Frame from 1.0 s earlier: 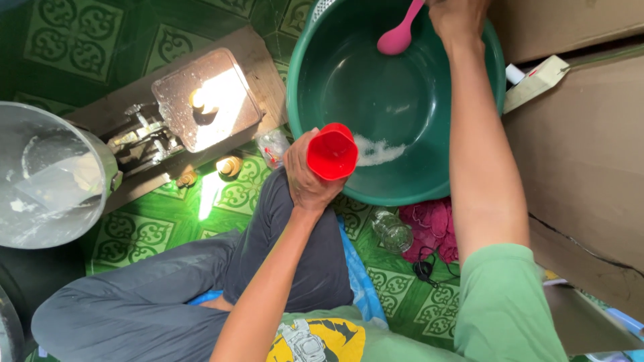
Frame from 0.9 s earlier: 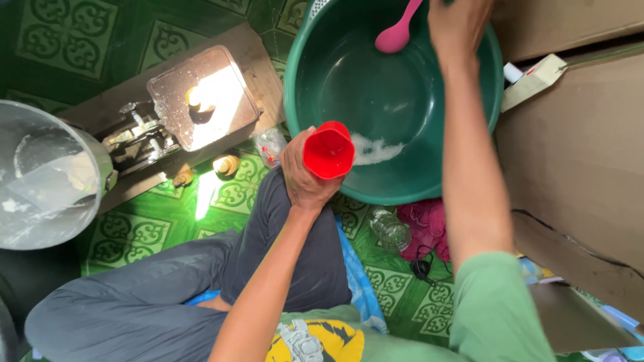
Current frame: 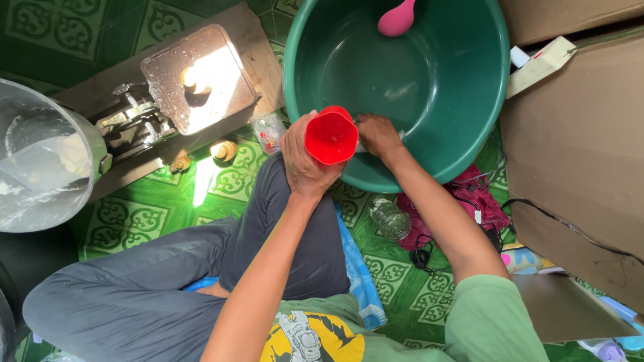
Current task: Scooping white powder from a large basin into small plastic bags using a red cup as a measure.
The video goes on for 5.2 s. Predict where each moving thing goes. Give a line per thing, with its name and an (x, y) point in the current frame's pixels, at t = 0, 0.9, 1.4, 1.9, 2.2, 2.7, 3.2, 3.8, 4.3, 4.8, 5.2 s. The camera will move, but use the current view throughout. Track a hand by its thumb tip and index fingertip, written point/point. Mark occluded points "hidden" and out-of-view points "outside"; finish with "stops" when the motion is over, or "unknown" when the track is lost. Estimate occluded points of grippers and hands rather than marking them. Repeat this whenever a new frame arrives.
red plastic cup: (331, 137) (331, 136) (330, 137) (329, 137) (335, 138) (346, 153) (354, 166) (374, 150) (379, 106) (372, 110) (405, 125)
left hand: (350, 138)/(313, 114) (350, 139)/(313, 114) (346, 139)/(312, 114) (346, 141)/(313, 117) (353, 146)/(318, 116) (350, 159)/(334, 128) (359, 176)/(348, 144) (372, 187)/(348, 129) (304, 117)/(263, 98) (301, 122)/(271, 96) (299, 127)/(278, 95)
right hand: (358, 135)/(360, 133) (363, 134)/(361, 129) (378, 132)/(374, 135) (396, 152)/(391, 154) (368, 210)/(372, 217) (352, 225)/(351, 224) (378, 171)/(392, 127) (387, 144)/(382, 114) (366, 116)/(385, 88) (365, 129)/(374, 99) (396, 139)/(413, 117)

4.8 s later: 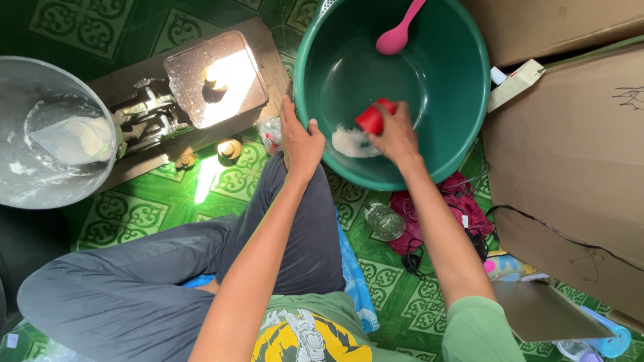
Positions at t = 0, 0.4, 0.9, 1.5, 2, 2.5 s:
red plastic cup: (374, 117) (402, 135) (364, 137) (364, 136) (392, 145) (378, 136)
left hand: (310, 121)/(284, 95) (308, 126)/(291, 95) (308, 126)/(291, 95) (306, 122)/(284, 94) (297, 140)/(288, 123) (236, 224)/(248, 218)
right hand: (367, 134)/(376, 107) (394, 147)/(410, 128) (359, 140)/(374, 124) (365, 137)/(373, 119) (400, 141)/(406, 127) (395, 133)/(395, 113)

